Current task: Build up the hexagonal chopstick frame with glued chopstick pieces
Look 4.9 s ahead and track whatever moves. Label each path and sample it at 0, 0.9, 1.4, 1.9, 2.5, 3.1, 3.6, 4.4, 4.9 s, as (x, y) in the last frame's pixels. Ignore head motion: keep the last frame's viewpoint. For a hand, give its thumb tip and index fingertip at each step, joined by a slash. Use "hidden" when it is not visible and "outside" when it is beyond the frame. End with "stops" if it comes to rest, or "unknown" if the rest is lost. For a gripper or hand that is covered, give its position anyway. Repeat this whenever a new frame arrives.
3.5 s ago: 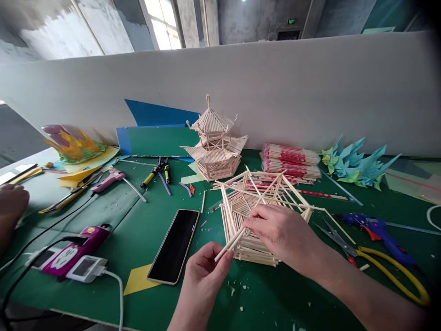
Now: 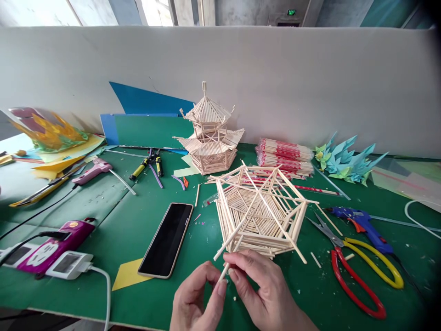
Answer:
short wooden chopstick piece: (223, 274) (220, 262) (219, 261) (218, 260) (219, 257) (222, 262) (224, 270) (221, 264) (217, 262)
right hand: (234, 273)/(221, 260) (248, 266)/(237, 256) (246, 265)/(236, 253) (246, 267)/(237, 257) (251, 274)/(263, 297) (249, 277)/(257, 290) (252, 268)/(241, 272) (226, 247)/(218, 268) (229, 245)/(221, 264)

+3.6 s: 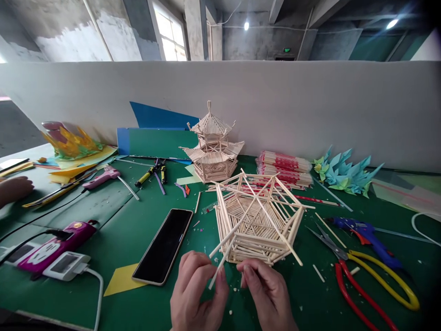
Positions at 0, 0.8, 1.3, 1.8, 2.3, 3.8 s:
short wooden chopstick piece: (219, 268) (216, 262) (213, 260) (211, 264) (211, 263) (222, 245)
left hand: (218, 269)/(221, 283) (211, 269)/(216, 277) (207, 269)/(213, 271) (206, 272)/(211, 277) (210, 270)/(215, 271) (212, 251)/(211, 269)
right hand: (248, 268)/(236, 274) (222, 242)/(214, 265) (225, 242)/(216, 262) (218, 248)/(212, 262) (221, 248)/(213, 262) (220, 244)/(219, 266)

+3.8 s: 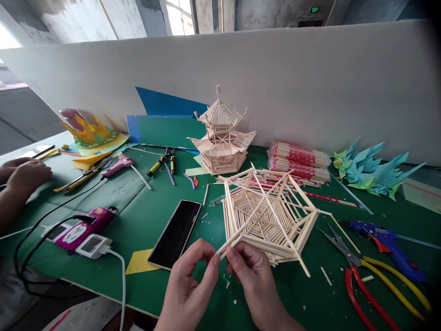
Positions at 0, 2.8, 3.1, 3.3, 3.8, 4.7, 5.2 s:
short wooden chopstick piece: (229, 249) hidden hidden (246, 257) (253, 265) (262, 260) (260, 259)
left hand: (219, 255)/(217, 272) (220, 207)/(223, 220) (226, 208)/(226, 224) (229, 210)/(231, 225) stops

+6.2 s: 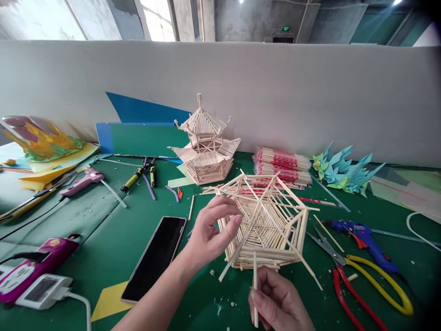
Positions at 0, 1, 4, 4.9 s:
short wooden chopstick piece: (256, 289) (246, 285) (238, 285) (236, 283)
left hand: (239, 216)/(246, 223) (244, 241)/(256, 252) (243, 283)/(244, 312) (239, 281)/(242, 312)
right hand: (253, 289)/(257, 300) (242, 282)/(250, 301) (241, 268)/(234, 281) (243, 267)/(234, 276)

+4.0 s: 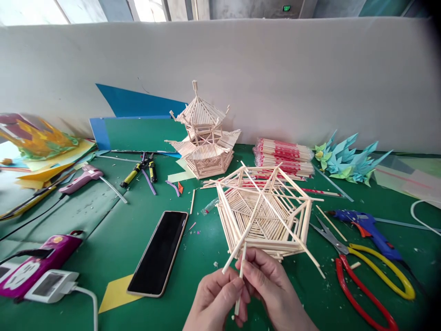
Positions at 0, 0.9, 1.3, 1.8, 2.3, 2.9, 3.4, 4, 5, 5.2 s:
short wooden chopstick piece: (241, 278) (239, 276) (237, 275) (237, 260) (237, 259) (233, 290) (211, 257) (212, 234) (266, 298) (270, 282)
left hand: (246, 277)/(248, 305) (242, 275)/(246, 304) (240, 272)/(240, 304) (234, 266)/(229, 305) (239, 272)/(235, 298) (227, 304)/(231, 325) (214, 271)/(224, 280) (214, 241)/(218, 242) (275, 309)/(271, 325) (281, 293)/(278, 313)
right hand: (244, 262)/(237, 274) (246, 260)/(237, 269) (245, 260)/(235, 269) (246, 261)/(235, 272) (240, 258)/(233, 271) (250, 251)/(234, 264) (239, 254)/(232, 264) (239, 255)/(232, 266) (266, 280)/(255, 290) (268, 266)/(263, 283)

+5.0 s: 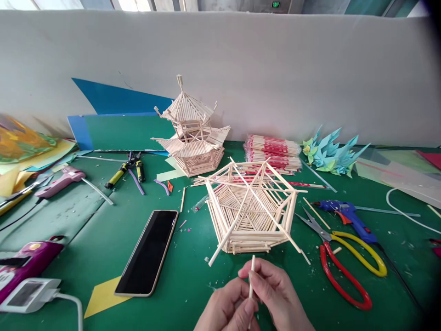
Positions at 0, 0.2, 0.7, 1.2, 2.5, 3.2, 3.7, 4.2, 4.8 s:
short wooden chopstick piece: (252, 287) (255, 271) (253, 268) stops
left hand: (259, 296)/(257, 312) (264, 281)/(263, 300) (261, 271)/(259, 298) (260, 269)/(259, 298) (255, 270)/(259, 296) (256, 267)/(259, 296) (253, 268)/(256, 295) stops
right hand: (251, 270)/(242, 281) (253, 257)/(249, 274) (251, 249)/(245, 267) (255, 251)/(245, 265) stops

